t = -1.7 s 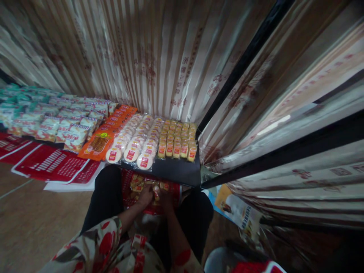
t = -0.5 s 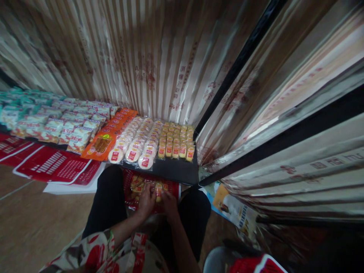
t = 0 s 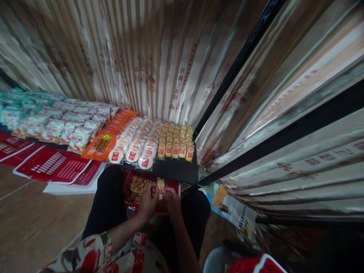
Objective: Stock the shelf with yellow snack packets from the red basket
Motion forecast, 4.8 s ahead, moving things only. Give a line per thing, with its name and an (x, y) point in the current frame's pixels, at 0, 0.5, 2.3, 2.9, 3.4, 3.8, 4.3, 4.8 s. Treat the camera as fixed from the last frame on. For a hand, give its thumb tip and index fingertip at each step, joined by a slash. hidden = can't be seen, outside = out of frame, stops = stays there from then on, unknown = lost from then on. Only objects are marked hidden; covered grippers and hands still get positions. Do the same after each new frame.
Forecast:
yellow snack packet with red label: (160, 187) (161, 185) (163, 179) (164, 179) (166, 177) (167, 177) (171, 174) (177, 166)
right hand: (163, 190)/(163, 191) (165, 188)/(164, 186) (169, 185)/(168, 179) (170, 184)/(168, 179) (166, 185)/(167, 180) (168, 185)/(169, 179) (176, 182)/(175, 176) (180, 175)/(180, 168)

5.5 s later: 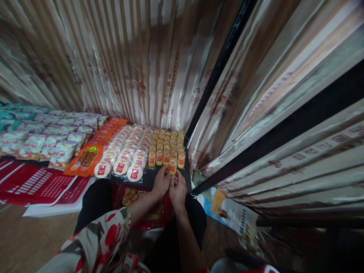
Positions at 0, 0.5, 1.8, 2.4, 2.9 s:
left hand: (168, 175)/(170, 167) (170, 171)/(172, 165) (170, 174)/(175, 168) (170, 179)/(175, 175) (168, 189)/(172, 189)
right hand: (173, 178)/(176, 170) (175, 174)/(175, 166) (174, 175)/(173, 169) (175, 179)/(172, 174) (172, 189)/(169, 182)

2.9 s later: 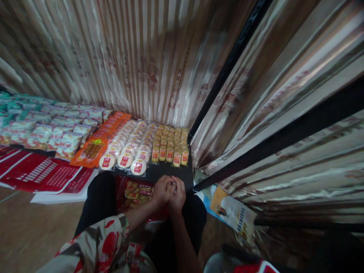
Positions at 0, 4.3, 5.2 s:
left hand: (171, 183)/(175, 184) (148, 201)/(147, 198) (149, 199)/(149, 202)
right hand: (175, 184)/(172, 178) (156, 193)/(155, 197) (161, 191)/(158, 189)

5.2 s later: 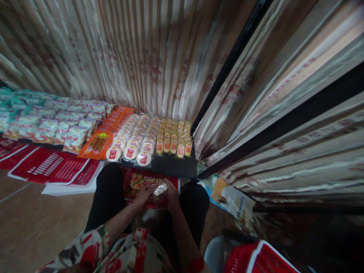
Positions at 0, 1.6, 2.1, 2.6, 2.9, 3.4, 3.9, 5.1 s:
yellow snack packet with red label: (160, 190) (161, 190) (159, 190) (158, 190) (159, 189) (162, 187) (163, 183) (170, 165)
right hand: (167, 181)/(163, 179) (169, 182)/(166, 180) (166, 183)/(165, 182) (169, 183)/(164, 185) (169, 184)/(165, 182) (171, 187)/(166, 185) (166, 187)/(165, 186) (171, 171)/(172, 168)

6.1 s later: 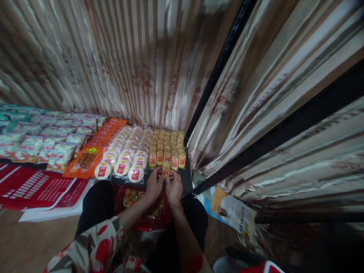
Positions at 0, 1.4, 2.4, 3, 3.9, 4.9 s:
left hand: (161, 175)/(162, 168) (162, 174)/(164, 166) (162, 176)/(165, 166) (163, 176)/(166, 168) (161, 179)/(167, 172) (163, 178)/(168, 173)

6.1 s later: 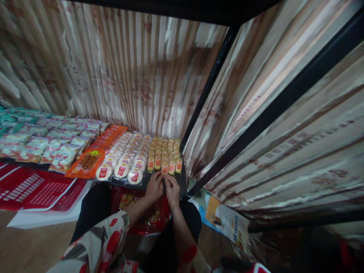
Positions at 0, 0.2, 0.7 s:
left hand: (160, 183)/(165, 175) (159, 185)/(164, 177) (152, 203)/(158, 198)
right hand: (167, 179)/(164, 178) (168, 180)/(163, 179) (159, 195)/(155, 198)

